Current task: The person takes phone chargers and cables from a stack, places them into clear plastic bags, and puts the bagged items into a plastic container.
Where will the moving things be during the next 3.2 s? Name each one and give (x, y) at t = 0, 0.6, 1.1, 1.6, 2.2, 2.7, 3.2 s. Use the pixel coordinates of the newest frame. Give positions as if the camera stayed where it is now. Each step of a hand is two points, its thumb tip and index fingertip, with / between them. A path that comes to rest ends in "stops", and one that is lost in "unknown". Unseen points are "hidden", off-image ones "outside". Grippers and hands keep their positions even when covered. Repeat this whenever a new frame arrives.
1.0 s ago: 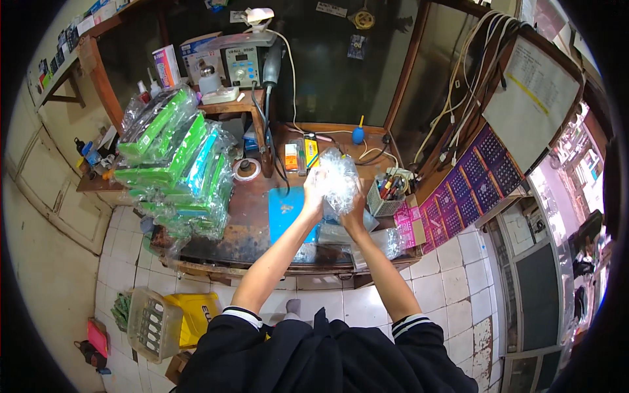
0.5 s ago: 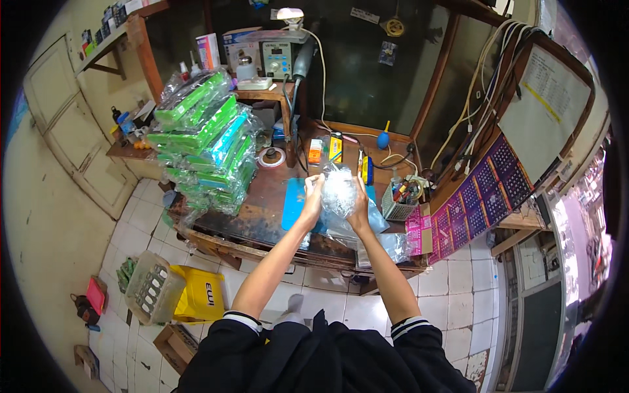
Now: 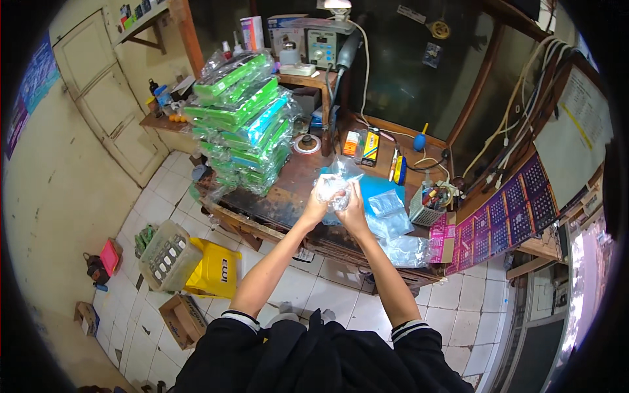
crumpled clear plastic wrap: (334, 188) (214, 220) (171, 235) (183, 194) (210, 190) (207, 190) (202, 187)
left hand: (344, 194)/(338, 178) (223, 214)/(215, 212) (175, 228)/(172, 225) (184, 198)/(179, 194) (211, 198)/(209, 193) (206, 200)/(204, 195) (201, 205)/(203, 200)
right hand: (332, 203)/(344, 183) (220, 243)/(216, 200) (180, 240)/(173, 226) (194, 199)/(198, 184) (215, 207)/(220, 191) (217, 200)/(220, 188) (216, 235)/(214, 232)

